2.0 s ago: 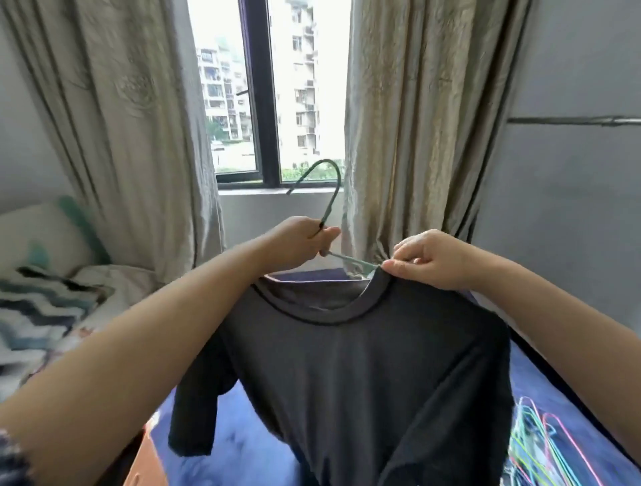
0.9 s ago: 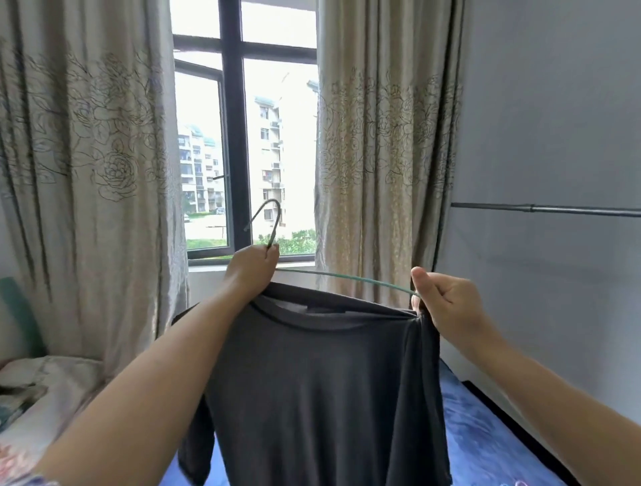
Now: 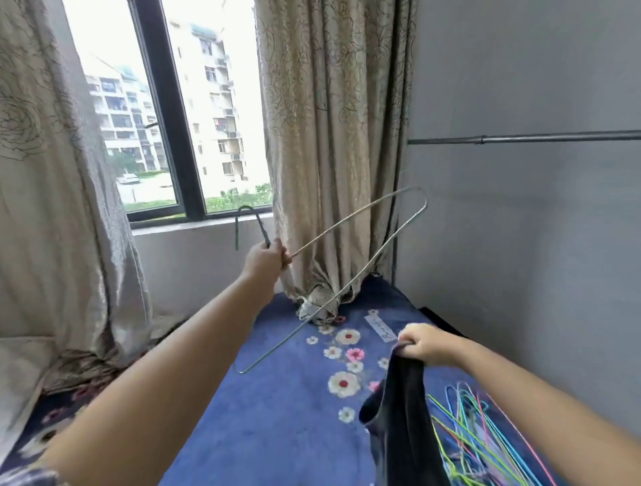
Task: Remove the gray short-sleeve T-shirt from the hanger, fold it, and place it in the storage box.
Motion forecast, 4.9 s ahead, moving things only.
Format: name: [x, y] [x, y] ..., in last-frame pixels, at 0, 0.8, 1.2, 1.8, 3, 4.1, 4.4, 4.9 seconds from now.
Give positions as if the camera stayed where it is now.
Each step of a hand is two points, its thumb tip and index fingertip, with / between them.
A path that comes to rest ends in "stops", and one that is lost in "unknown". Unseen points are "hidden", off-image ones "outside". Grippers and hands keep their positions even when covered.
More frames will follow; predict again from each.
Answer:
gray short-sleeve T-shirt: [403, 426] [538, 472] [514, 384] [529, 289] [279, 335] [249, 393] outside outside
light teal wire hanger: [306, 263] [392, 373] [418, 368] [478, 403] hidden [465, 481] stops
left hand: [274, 238]/[281, 250] [378, 337]/[379, 341] [376, 354]/[368, 346] [426, 400]/[431, 397] [197, 245]/[212, 252] [96, 278]/[101, 289] outside [90, 476]/[77, 483]
right hand: [397, 349]/[410, 360] [599, 462]/[626, 473] [541, 329]/[540, 338] [524, 275]/[539, 277] [366, 184]/[370, 212] [340, 269]/[347, 271] [412, 392]/[411, 361] [392, 340]/[387, 322]

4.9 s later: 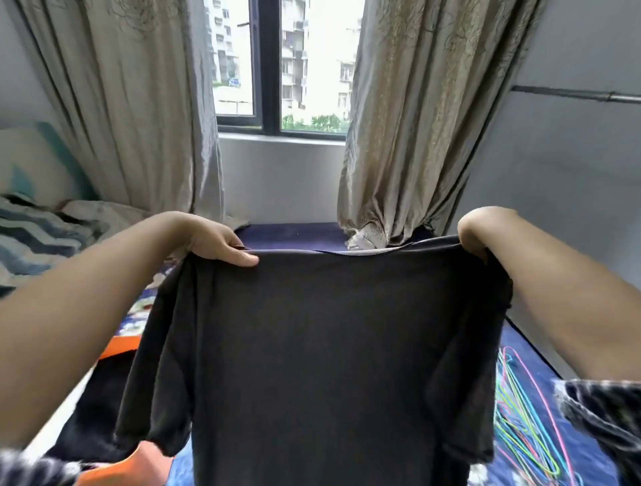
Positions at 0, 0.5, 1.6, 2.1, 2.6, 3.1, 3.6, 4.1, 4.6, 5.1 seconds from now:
gray short-sleeve T-shirt: [325, 366] [334, 382] [318, 391] [322, 400] [334, 388] [339, 382] [336, 377] [329, 370] [314, 396] [313, 398]
left hand: [268, 271]/[243, 281] [252, 309]/[252, 313] [285, 349]/[277, 339] [335, 382]/[323, 375] [342, 330]/[333, 321] [334, 322]/[332, 318] [373, 360]/[370, 357] [308, 345]/[310, 343] [354, 379]/[345, 373] [352, 381]/[343, 371]
right hand: [482, 254]/[475, 243] [411, 303]/[408, 299] [345, 361]/[353, 350] [410, 353]/[412, 355] [415, 356]/[433, 354] [423, 358]/[432, 361] [430, 336]/[434, 343] [363, 346]/[359, 347] [374, 382]/[380, 374] [367, 345]/[374, 332]

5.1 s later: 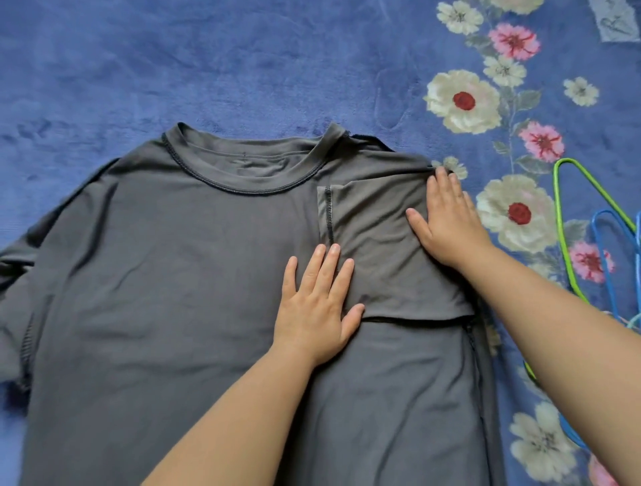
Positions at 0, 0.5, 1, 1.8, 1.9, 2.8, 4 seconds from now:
gray short-sleeve T-shirt: [255, 326] [265, 355] [254, 339] [163, 370] [174, 371] [217, 343] [168, 341]
left hand: [354, 301]/[337, 263] [157, 324]/[158, 300] outside/[6, 337] [16, 269]/[10, 211] [49, 274]/[47, 236] [48, 341]/[41, 290] [44, 352]/[30, 329]
right hand: [407, 206]/[432, 170] [282, 285]/[290, 258] [182, 338]/[193, 303] [216, 274]/[213, 280] [227, 282]/[249, 264] [183, 236]/[165, 227] [43, 190]/[66, 170]

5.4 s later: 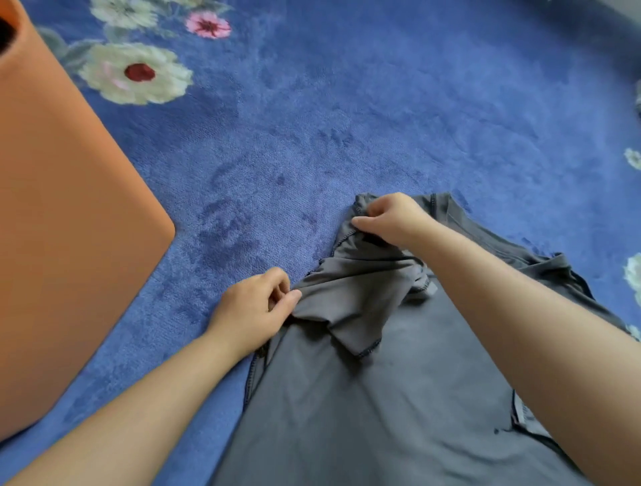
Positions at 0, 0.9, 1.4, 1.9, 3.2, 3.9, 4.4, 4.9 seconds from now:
gray short-sleeve T-shirt: [411, 371] [414, 365] [455, 398] [452, 391] [434, 468] outside outside outside
left hand: [306, 289]/[284, 296] [311, 308]/[281, 297] [305, 310]/[309, 300] [296, 320]/[294, 323] [394, 463]/[371, 383] outside outside outside
right hand: [350, 216]/[375, 226] [366, 176]/[375, 176] [394, 278]/[395, 298] [438, 262]/[430, 280] outside outside outside unknown

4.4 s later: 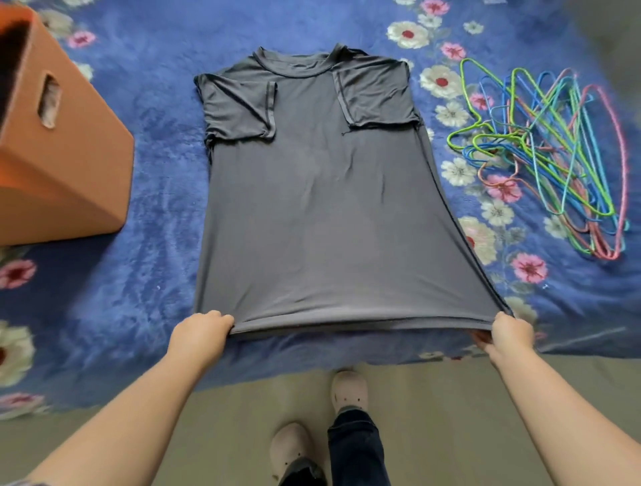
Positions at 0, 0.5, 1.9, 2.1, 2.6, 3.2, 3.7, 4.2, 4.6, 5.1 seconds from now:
gray short-sleeve T-shirt: [325, 200] [315, 196] [307, 157] [306, 161] [309, 149] [352, 157] [343, 153] [283, 133] [264, 146] [261, 149]
left hand: [208, 327]/[223, 320] [180, 297]/[185, 300] [194, 95]/[198, 98] [187, 95]/[184, 108] [244, 80]/[243, 73] [396, 107]/[420, 101] [390, 85]/[393, 96] [285, 56]/[304, 65] [218, 75]/[245, 78] [220, 93]/[227, 84]
right hand: [495, 317]/[492, 312] [541, 272]/[528, 270] [405, 81]/[409, 82] [403, 80]/[406, 81] [417, 90]/[422, 86] [414, 151]/[411, 180] [412, 159]/[406, 164] [317, 141]/[321, 127] [230, 161]/[231, 162] [214, 178]/[221, 178]

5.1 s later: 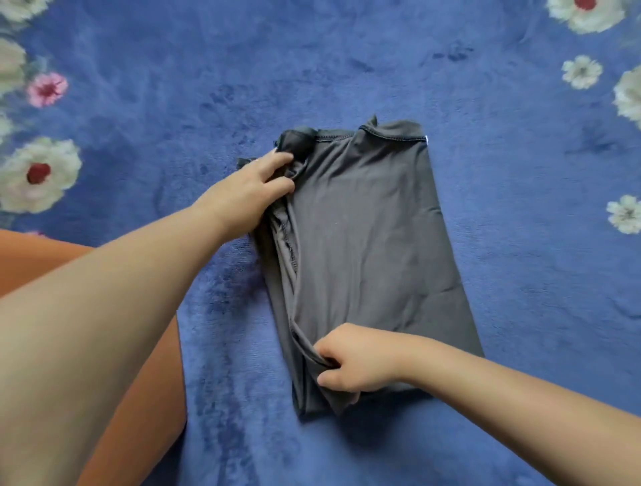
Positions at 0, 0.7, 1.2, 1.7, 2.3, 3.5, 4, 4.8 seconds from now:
gray short-sleeve T-shirt: [361, 261] [356, 259] [359, 265] outside [364, 243] [361, 226] stops
left hand: [294, 184]/[297, 155] [289, 252]/[259, 256] [293, 245]/[297, 241] [253, 152]/[247, 90] [337, 297]/[310, 248] [287, 195]/[282, 201] [265, 188]/[259, 197] [310, 203]/[283, 217]
right hand: [318, 367]/[331, 371] [401, 298]/[390, 288] [404, 221]/[396, 225] [521, 42]/[460, 58] [429, 256]/[431, 232] [377, 169]/[390, 166] [364, 147]/[385, 146] [409, 199]/[417, 202]

